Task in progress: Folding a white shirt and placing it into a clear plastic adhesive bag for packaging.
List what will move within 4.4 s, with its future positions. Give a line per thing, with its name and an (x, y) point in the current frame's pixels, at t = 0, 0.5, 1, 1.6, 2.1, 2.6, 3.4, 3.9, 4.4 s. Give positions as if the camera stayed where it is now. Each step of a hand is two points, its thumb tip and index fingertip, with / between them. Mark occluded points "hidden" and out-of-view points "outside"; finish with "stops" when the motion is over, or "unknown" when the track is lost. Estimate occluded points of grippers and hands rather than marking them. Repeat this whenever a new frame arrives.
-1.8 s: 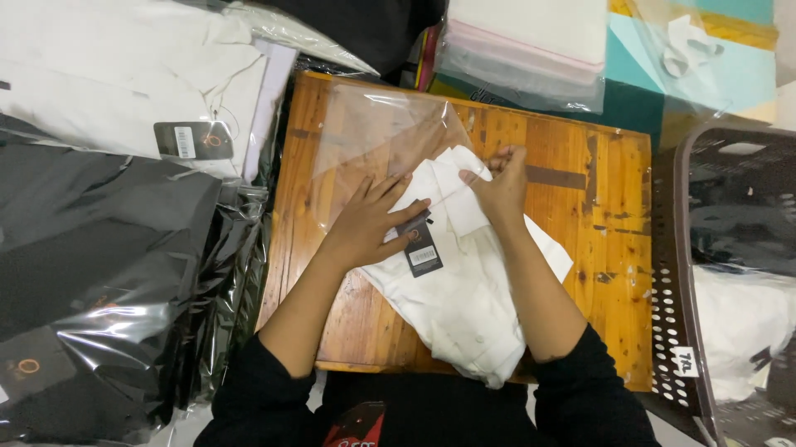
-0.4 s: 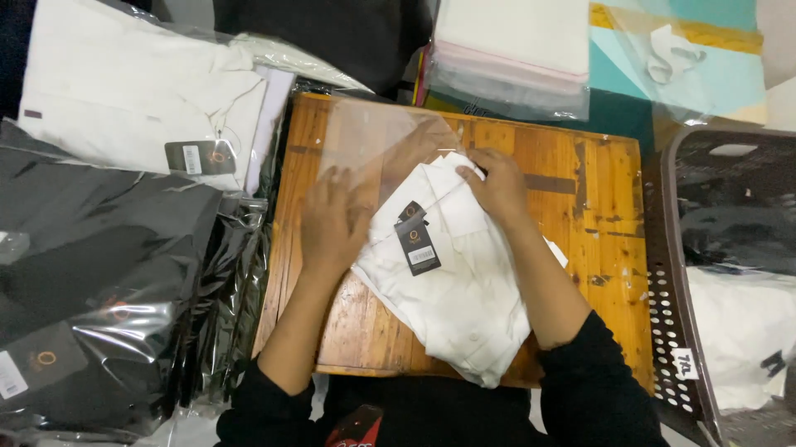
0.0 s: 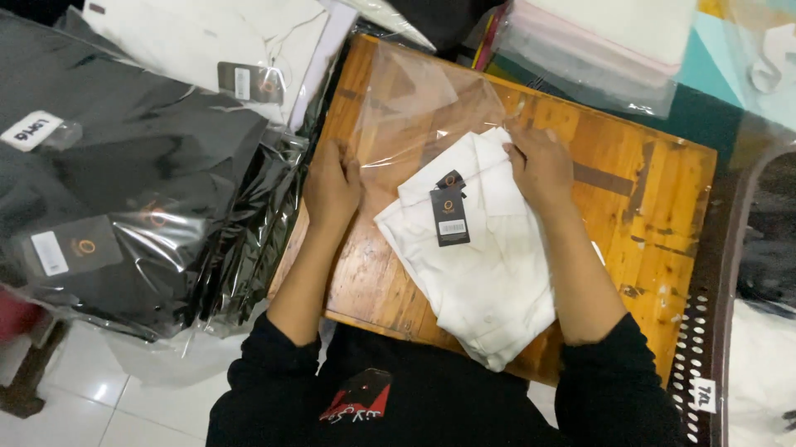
folded white shirt with black tag: (473, 246) (472, 245) (487, 240) (488, 241) (483, 248) (478, 265) (460, 265) (469, 232) (468, 227)
clear plastic adhesive bag: (425, 124) (419, 120) (406, 128) (406, 121) (403, 117) (406, 117) (403, 116) (408, 120) (405, 124)
left hand: (357, 166)/(347, 153) (373, 178)/(376, 171) (377, 226)/(381, 201) (374, 209)/(369, 198) (369, 195)/(365, 194) (374, 199)/(371, 193) (375, 196)/(380, 183) (371, 196)/(379, 183) (360, 212)/(365, 187)
right hand: (505, 146)/(504, 125) (510, 177)/(505, 145) (396, 271)/(411, 229) (414, 270)/(397, 242) (413, 300)/(394, 279) (484, 183)/(494, 174) (445, 186)/(470, 161) (475, 148)/(520, 131) (488, 166)/(504, 154)

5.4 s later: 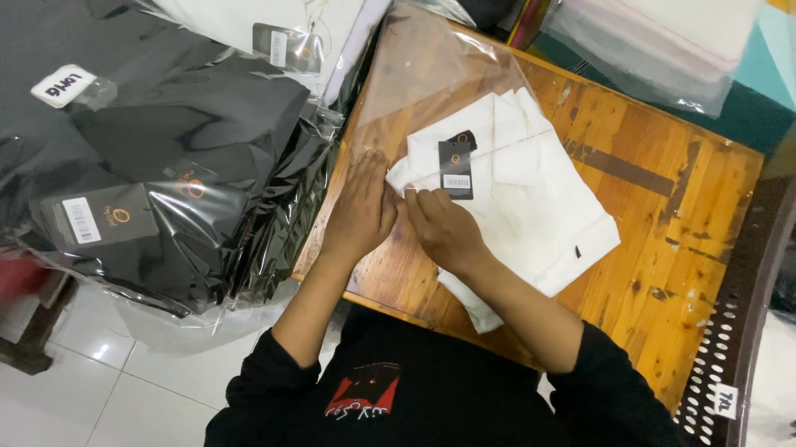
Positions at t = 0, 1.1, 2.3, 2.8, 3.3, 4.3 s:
folded white shirt with black tag: (507, 205) (489, 207) (509, 226) (501, 196) (488, 242) (486, 257)
clear plastic adhesive bag: (448, 102) (462, 112) (496, 164) (514, 131) (502, 171) (490, 210)
left hand: (392, 196)/(388, 160) (402, 211)/(387, 198) (437, 263)/(434, 264) (420, 186)/(417, 182) (430, 198)/(404, 176) (425, 258)/(404, 202)
right hand: (419, 211)/(408, 193) (550, 124)/(545, 115) (607, 220)/(596, 209) (585, 230)/(576, 226) (578, 228)/(578, 222) (571, 298)/(584, 261)

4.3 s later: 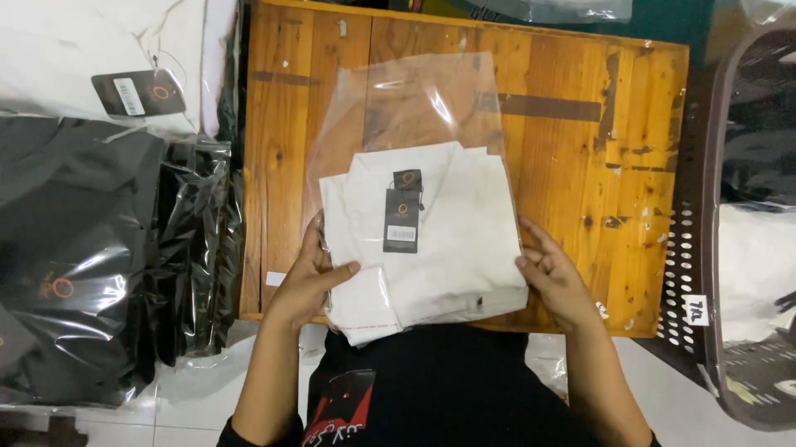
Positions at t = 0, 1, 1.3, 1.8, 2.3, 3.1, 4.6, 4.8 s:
folded white shirt with black tag: (423, 241) (413, 167) (413, 167) (413, 163) (409, 163) (405, 164) (392, 120) (393, 130)
clear plastic adhesive bag: (413, 192) (403, 122) (403, 124) (400, 120) (395, 115) (392, 101) (373, 95) (378, 104)
left hand: (356, 264)/(324, 210) (324, 242)/(310, 204) (335, 250)/(318, 214) (332, 227)/(327, 223) (329, 233)/(327, 234) (332, 203)/(315, 197) (338, 220)/(340, 217) (332, 228)/(315, 215)
right hand: (519, 256)/(526, 214) (372, 300)/(363, 271) (384, 275)/(377, 263) (377, 262)/(364, 240) (379, 241)/(367, 224) (391, 216)/(370, 190) (377, 196)/(332, 181) (380, 269)/(359, 227)

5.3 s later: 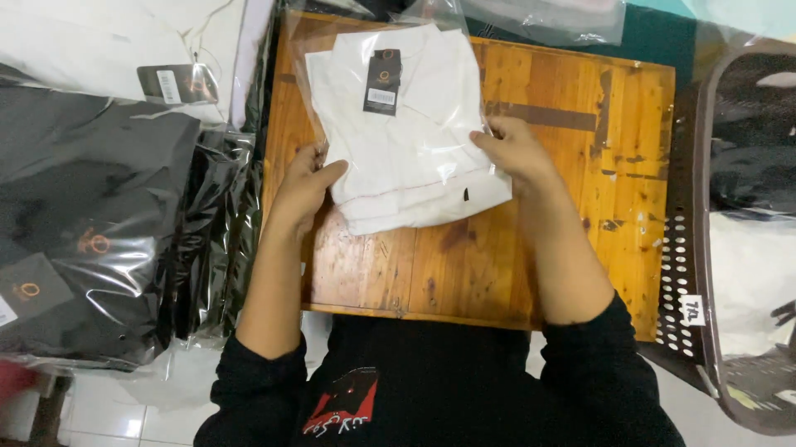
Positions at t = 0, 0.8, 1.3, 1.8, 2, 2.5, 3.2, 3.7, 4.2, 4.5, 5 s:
folded white shirt with black tag: (404, 129) (457, 198) (456, 197) (456, 209) (456, 206) (454, 211) (459, 205) (450, 172) (456, 176) (458, 191) (465, 192)
clear plastic adhesive bag: (396, 99) (460, 161) (459, 168) (458, 190) (456, 192) (454, 188) (452, 184) (447, 163) (455, 178) (458, 194) (464, 197)
left hand: (348, 168)/(337, 154) (372, 213)/(367, 190) (387, 288)/(367, 204) (399, 300)/(400, 283) (407, 302)/(410, 274) (415, 323)/(408, 285) (450, 297)/(422, 275) (450, 290)/(425, 281) (430, 294)/(426, 281) (424, 300)/(417, 292) (423, 311)/(424, 320)
right hand: (476, 135)/(476, 127) (538, 235)/(534, 212) (517, 298)/(543, 239) (502, 299)/(519, 290) (497, 298)/(508, 272) (454, 288)/(459, 268) (478, 279)/(484, 253) (461, 229)/(465, 206) (484, 277)/(495, 255) (509, 283)/(512, 273) (500, 268)/(526, 262)

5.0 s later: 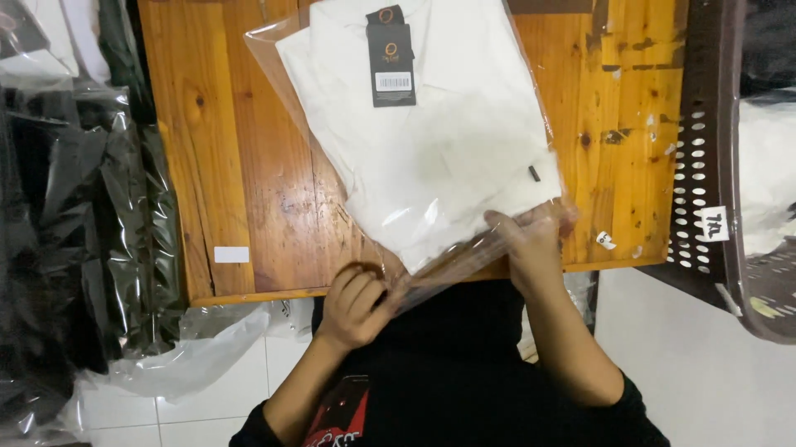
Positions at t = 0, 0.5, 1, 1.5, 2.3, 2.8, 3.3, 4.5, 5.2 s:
folded white shirt with black tag: (429, 119) (444, 114) (437, 124) (450, 117) (449, 119) (449, 118) (454, 115) (433, 148) outside
clear plastic adhesive bag: (429, 127) (443, 124) (444, 133) (460, 128) (455, 127) (457, 131) (458, 127) (432, 162) (432, 11)
left hand: (398, 279)/(401, 289) (334, 231)/(331, 213) (334, 116)/(302, 59) (348, 101)/(322, 43) (351, 102)/(327, 43) (352, 103)/(332, 45) (376, 125)/(367, 63) (355, 290)/(336, 289) (322, 127)/(283, 94)
right hand: (485, 210)/(515, 197) (525, 182)/(541, 148) (563, 177)/(552, 194) (574, 152)/(571, 194) (506, 179)/(547, 114) (457, 286)/(437, 255) (467, 286)/(435, 268) (564, 253)/(554, 243) (548, 143)/(544, 149)

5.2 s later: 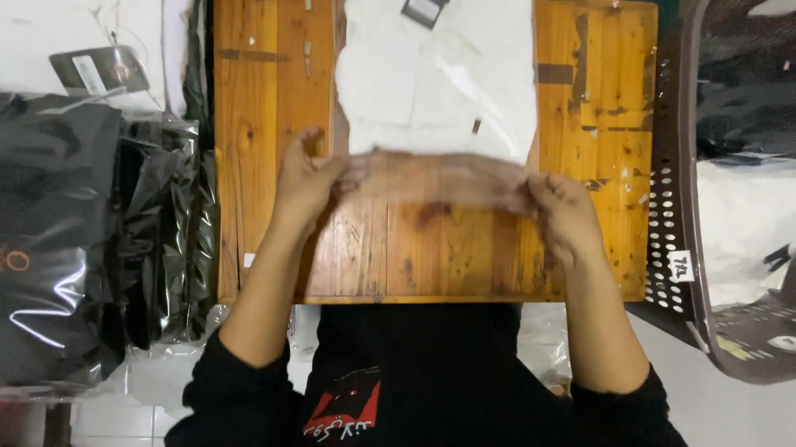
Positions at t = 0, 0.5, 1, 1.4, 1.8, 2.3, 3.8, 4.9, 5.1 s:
folded white shirt with black tag: (438, 60) (438, 144) (438, 144) (438, 144) (438, 144) (438, 144) (444, 152) (426, 123) (416, 124)
clear plastic adhesive bag: (438, 77) (437, 160) (437, 160) (437, 160) (437, 160) (437, 160) (442, 168) (435, 137) (425, 135)
left hand: (345, 159)/(316, 132) (381, 199)/(346, 144) (439, 204)/(417, 147) (436, 126)/(416, 69) (425, 119)/(404, 68) (411, 92)/(394, 43) (361, 184)/(328, 157) (425, 191)/(407, 142) (423, 197)/(405, 147)
right hand: (529, 183)/(526, 187) (521, 197)/(565, 150) (451, 185)/(466, 135) (441, 122)/(462, 62) (420, 123)/(439, 62) (461, 85)/(459, 42) (414, 276)/(420, 207) (579, 227)/(618, 193) (498, 170)/(525, 117)

